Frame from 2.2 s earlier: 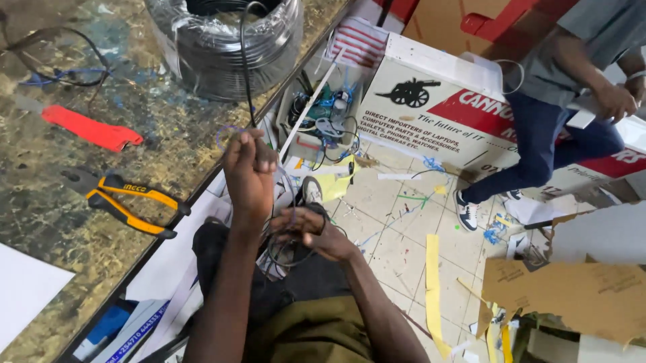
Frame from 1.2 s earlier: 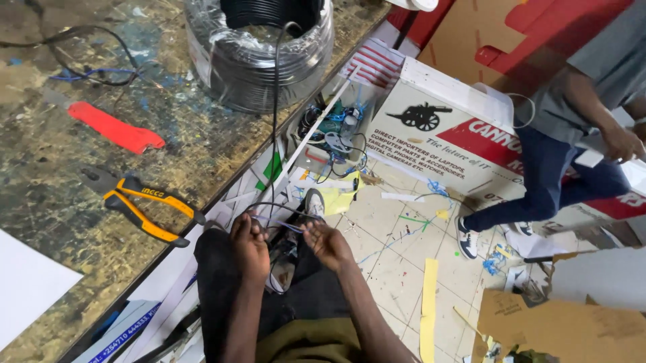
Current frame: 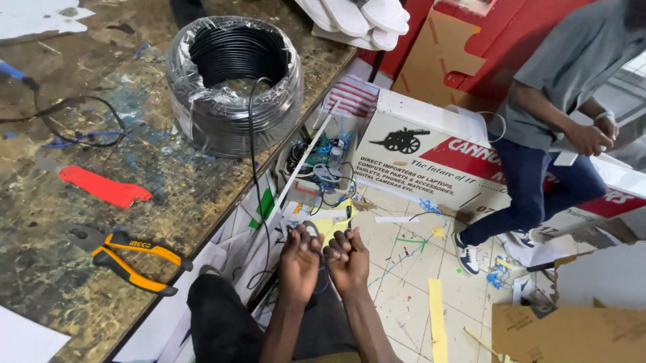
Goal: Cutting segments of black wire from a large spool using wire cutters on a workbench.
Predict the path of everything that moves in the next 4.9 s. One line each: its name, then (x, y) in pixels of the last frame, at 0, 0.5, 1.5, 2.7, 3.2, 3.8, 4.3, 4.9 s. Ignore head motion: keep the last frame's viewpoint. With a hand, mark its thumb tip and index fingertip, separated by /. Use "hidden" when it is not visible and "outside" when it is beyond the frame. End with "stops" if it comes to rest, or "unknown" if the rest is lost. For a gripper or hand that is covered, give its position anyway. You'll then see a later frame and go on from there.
black cable with blue inner wire: (271, 237) (270, 271) (284, 263) (274, 255) (270, 243) (274, 259) (270, 237) (266, 258)
left hand: (295, 234)/(302, 235) (284, 335)/(294, 348) (293, 286)/(298, 286) (280, 261)/(292, 267) (278, 254)/(285, 244) (245, 322)/(255, 341) (295, 223)/(295, 201) (301, 264)/(300, 264)
right hand: (355, 227)/(348, 239) (344, 181)/(341, 183) (373, 183)/(370, 201) (289, 274)/(295, 238) (347, 232)/(339, 247) (378, 183)/(378, 190) (324, 248)/(317, 262) (397, 210)/(383, 208)

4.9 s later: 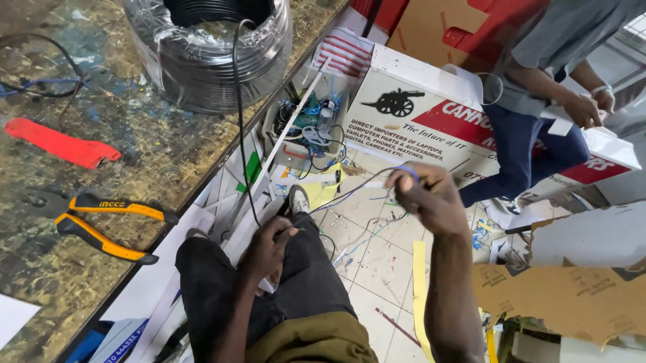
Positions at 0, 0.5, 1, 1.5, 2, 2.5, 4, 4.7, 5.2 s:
black cable with blue inner wire: (259, 224) (236, 220) (248, 225) (257, 215) (207, 240) (268, 218) (227, 216) (241, 232) (243, 234)
left hand: (295, 230)/(293, 230) (248, 228)/(248, 234) (245, 229)/(250, 235) (244, 212)/(253, 213) (198, 205)/(195, 204) (300, 234)/(313, 227) (249, 246)/(250, 237) (222, 236)/(227, 247) (263, 239)/(268, 253)
right hand: (402, 177)/(386, 175) (297, 214)/(295, 208) (254, 252)/(252, 233) (276, 202)/(265, 229) (302, 294)/(317, 327) (331, 233)/(307, 224) (366, 212)/(350, 190) (488, 186)/(475, 163) (274, 256)/(271, 240)

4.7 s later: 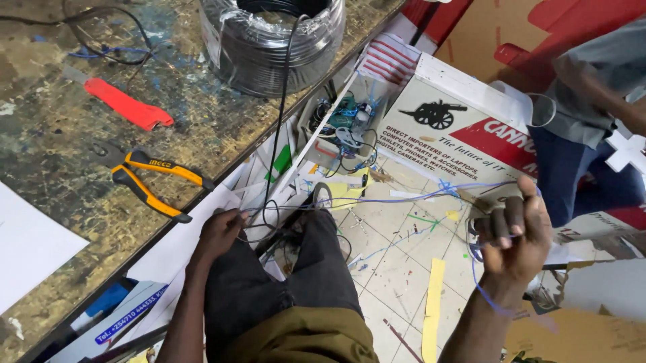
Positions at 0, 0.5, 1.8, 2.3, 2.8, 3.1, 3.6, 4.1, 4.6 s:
red utility knife: (123, 103) (123, 103) (123, 103) (123, 103) (174, 93) (245, 97) (261, 191) (259, 189) (264, 189)
black cable with blue inner wire: (264, 212) (266, 214) (249, 223) (205, 201) (233, 193) (267, 176) (249, 170) stops
left hand: (246, 215)/(249, 226) (284, 222)/(287, 236) (246, 237)/(247, 222) (210, 232)/(206, 246) (212, 215)/(237, 220) (233, 188)/(259, 188) (226, 184)/(248, 184) (227, 188)/(252, 185) (232, 193)/(252, 183)
right hand: (522, 199)/(510, 173) (292, 240)/(292, 224) (259, 232)/(246, 232) (183, 175)/(170, 170) (180, 108)/(177, 82) (246, 108)/(235, 94) (261, 208)/(261, 187) (259, 207)/(265, 192) (266, 207)/(272, 196)

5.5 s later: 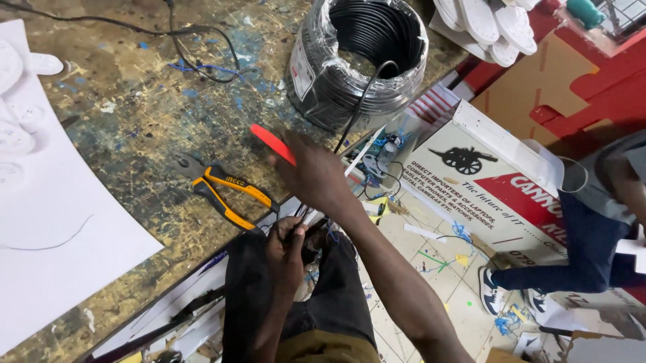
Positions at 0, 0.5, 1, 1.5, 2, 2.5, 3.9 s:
red utility knife: (274, 144) (236, 109) stops
black cable with blue inner wire: (301, 212) (309, 217) (323, 215) (336, 207) (337, 219) (327, 216) (349, 207)
left hand: (298, 227)/(299, 221) (316, 238)/(319, 231) (325, 222)/(341, 211) (359, 200)/(381, 193) (331, 243)/(349, 220) (331, 219)/(336, 217) (357, 217)/(353, 200)
right hand: (272, 161)/(284, 142) (329, 227)/(336, 201) (374, 216)/(366, 228) (338, 246)/(335, 241) (365, 239)/(350, 234) (389, 242)/(370, 239) (427, 211)/(418, 196)

